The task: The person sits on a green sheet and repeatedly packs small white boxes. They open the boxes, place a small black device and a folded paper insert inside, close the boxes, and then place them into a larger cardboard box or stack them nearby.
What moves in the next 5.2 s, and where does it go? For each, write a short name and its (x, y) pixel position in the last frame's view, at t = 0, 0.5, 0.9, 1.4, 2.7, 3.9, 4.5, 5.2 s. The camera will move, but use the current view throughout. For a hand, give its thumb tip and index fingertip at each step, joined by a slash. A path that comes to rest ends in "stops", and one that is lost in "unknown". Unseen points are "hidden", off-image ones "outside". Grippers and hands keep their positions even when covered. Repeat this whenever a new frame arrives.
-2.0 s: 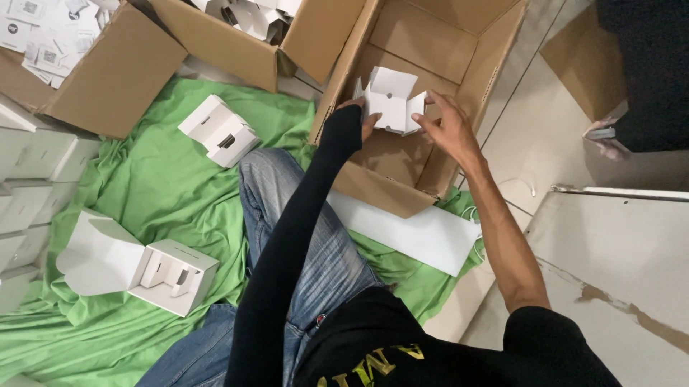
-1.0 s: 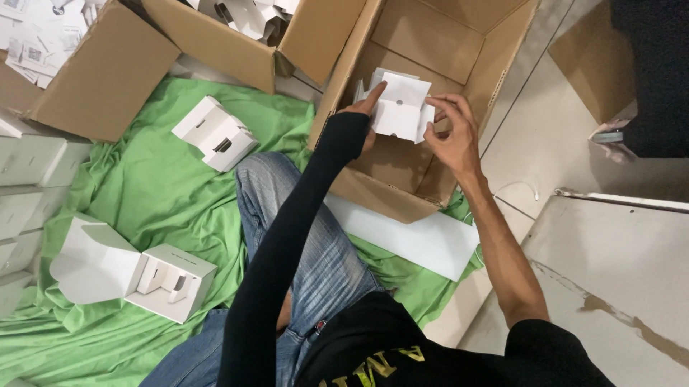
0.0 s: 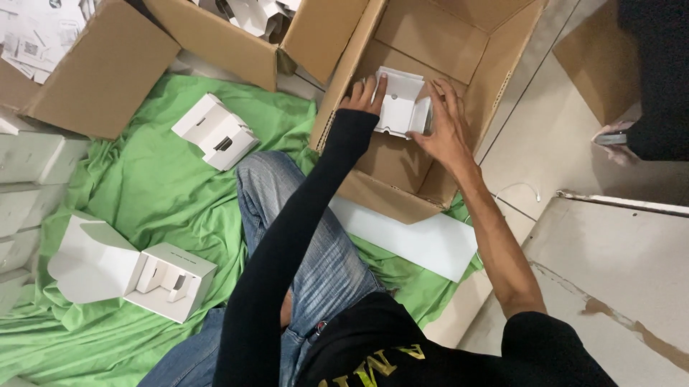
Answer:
white folded cardboard cover insert: (401, 103) (395, 98) (374, 97) stops
white cardboard tray insert: (166, 278) (166, 278) (166, 278) (167, 289) (186, 145) (194, 148) stops
white printed leaflet: hidden hidden hidden hidden (157, 295) (157, 295) (153, 279) (153, 289)
left hand: (368, 109)/(379, 72) (370, 106)/(385, 75) (216, 209)/(190, 189) (173, 318)/(160, 310) (191, 172)/(184, 160) (187, 184)/(144, 181) (194, 260)/(158, 256) (182, 267)/(168, 265)
right hand: (412, 130)/(426, 83) (406, 134)/(415, 79) (284, 172)/(277, 139) (179, 296)/(163, 298) (213, 145)/(193, 144) (189, 153)/(185, 118) (170, 275)/(165, 275) (156, 295)/(134, 295)

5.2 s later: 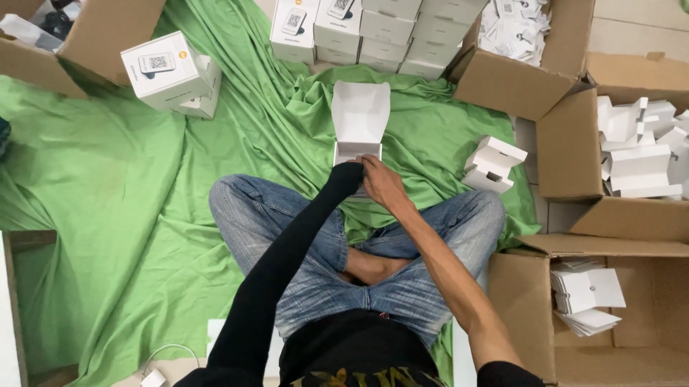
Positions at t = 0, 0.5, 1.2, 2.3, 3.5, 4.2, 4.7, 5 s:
white product box with QR picture: (357, 159) (357, 159) (357, 159) (368, 173) (369, 182) (366, 176) (372, 170) (377, 161)
white printed leaflet: (358, 168) (361, 188) (419, 186) hidden hidden hidden hidden hidden
left hand: (361, 177)/(361, 166) (354, 178)/(349, 160) (406, 183)/(398, 164) (337, 120)/(339, 119) (349, 166)/(344, 158) (346, 194)/(339, 185) (345, 192)/(343, 181) (348, 160)/(349, 156)
right hand: (368, 176)/(363, 159) (368, 173)/(382, 150) (428, 187)/(429, 178) (411, 138)/(404, 132) (389, 173)/(400, 150) (382, 204)/(390, 188) (383, 204)/(396, 182) (400, 170)/(407, 154)

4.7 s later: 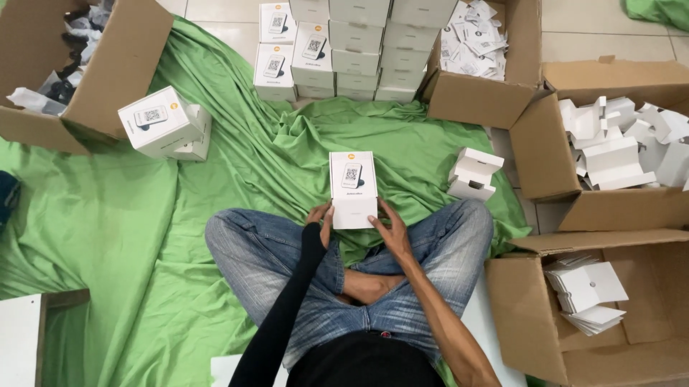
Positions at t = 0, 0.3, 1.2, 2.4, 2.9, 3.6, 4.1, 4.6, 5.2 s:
white product box with QR picture: (353, 190) (355, 179) (320, 172) hidden hidden hidden hidden hidden hidden
stack of white cardboard cover inserts: (584, 298) (584, 298) (584, 298) (584, 298) (584, 298) (571, 283) (605, 293) (606, 293) (590, 303)
white cardboard tray insert: (475, 173) (475, 173) (475, 173) (475, 173) (453, 173) (496, 163) stops
nested white cardboard tray inserts: (473, 178) (473, 178) (473, 178) (473, 178) (451, 179) (496, 166) stops
left hand: (331, 214)/(329, 204) (329, 181)/(330, 179) (302, 191)/(300, 190) (394, 172)/(392, 159) (438, 173)/(436, 171) (563, 281)/(574, 247) (571, 286)/(577, 260) (579, 250)/(565, 270) (589, 266)/(573, 253)
right hand: (368, 221)/(378, 199) (377, 186)/(383, 171) (345, 187)/(351, 170) (465, 190)/(476, 172) (469, 178)/(470, 177) (578, 294)/(618, 304) (619, 318)/(648, 314) (658, 320)/(680, 311) (634, 325)/(651, 315)

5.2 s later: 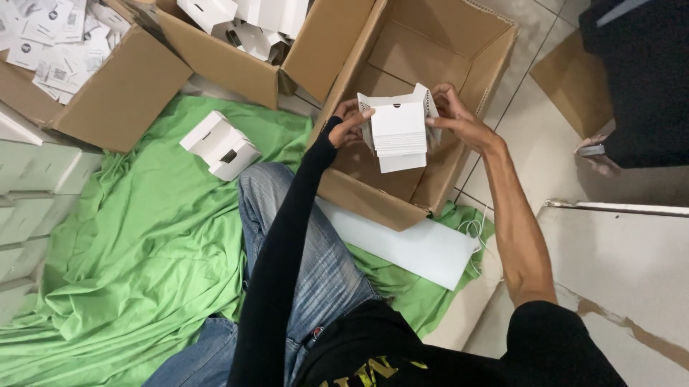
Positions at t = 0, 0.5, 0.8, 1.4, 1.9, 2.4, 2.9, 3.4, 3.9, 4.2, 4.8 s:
stack of white cardboard cover inserts: (399, 131) (393, 142) (393, 148) (387, 152) (390, 133) (387, 113) (386, 106) (385, 108) (393, 113) (387, 136) (384, 138)
left hand: (367, 113)/(358, 103) (382, 162)/(367, 120) (384, 166)/(368, 130) (378, 153)/(366, 134) (367, 125)/(353, 136) (368, 103)/(358, 101) (365, 96)/(364, 97) (368, 96)/(352, 83) (274, 160)/(278, 139) (233, 211)/(235, 193) (232, 231)/(236, 212)
right hand: (429, 119)/(433, 90) (421, 154)/(401, 116) (420, 163)/(407, 127) (396, 149)/(394, 130) (401, 121)/(420, 92) (405, 105)/(421, 87) (407, 101)/(418, 88) (405, 97)/(425, 77) (387, 135)/(392, 83) (379, 155)/(385, 103) (374, 117)/(376, 105)

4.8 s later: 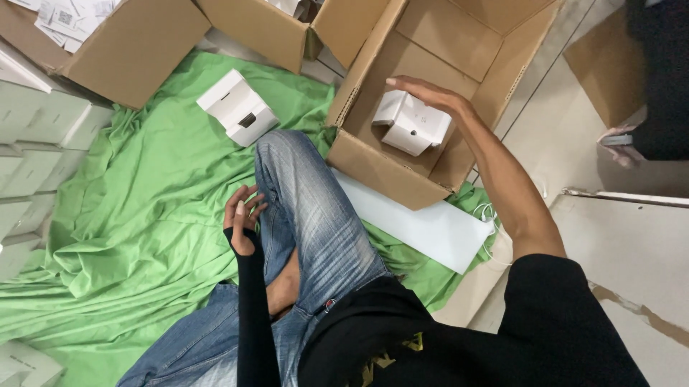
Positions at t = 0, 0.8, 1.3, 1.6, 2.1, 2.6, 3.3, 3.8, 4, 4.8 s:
white product box with QR picture: hidden hidden outside outside outside outside (198, 246) (216, 235) (216, 241) (203, 240)
white product box with printed icons: hidden hidden (71, 380) (71, 380) outside outside outside stops
left hand: (240, 206)/(243, 187) (231, 220)/(234, 202) (189, 281)/(184, 262) outside outside outside (157, 290)/(158, 276) (186, 278)/(188, 264) (203, 274)/(207, 260) (226, 257)/(235, 245)
right hand: (389, 93)/(390, 81) (409, 60)/(402, 61) (213, 154)/(208, 156) (83, 339)/(85, 336) outside outside (201, 262)/(198, 241) (215, 230)/(212, 216) (218, 229)/(212, 217) (206, 247)/(197, 226)

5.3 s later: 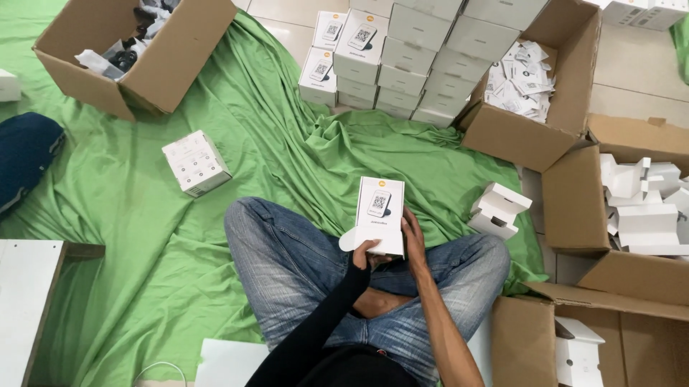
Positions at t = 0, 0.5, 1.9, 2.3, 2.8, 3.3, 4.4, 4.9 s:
white folded cardboard cover insert: hidden hidden (381, 206) (379, 200) (464, 214) (604, 271) (607, 366) (606, 352)
left hand: (376, 240)/(382, 236) (381, 227)/(388, 219) (367, 203)/(372, 191) (361, 214)/(370, 179) (429, 217)/(436, 172) (531, 261)/(561, 223) (559, 330)/(619, 345) (449, 215)/(469, 198)
right hand: (403, 220)/(403, 207) (389, 256)/(391, 245) (394, 214)/(390, 189) (398, 217)/(392, 186) (468, 238)/(490, 203) (592, 308)/(634, 270) outside (472, 252)/(491, 228)

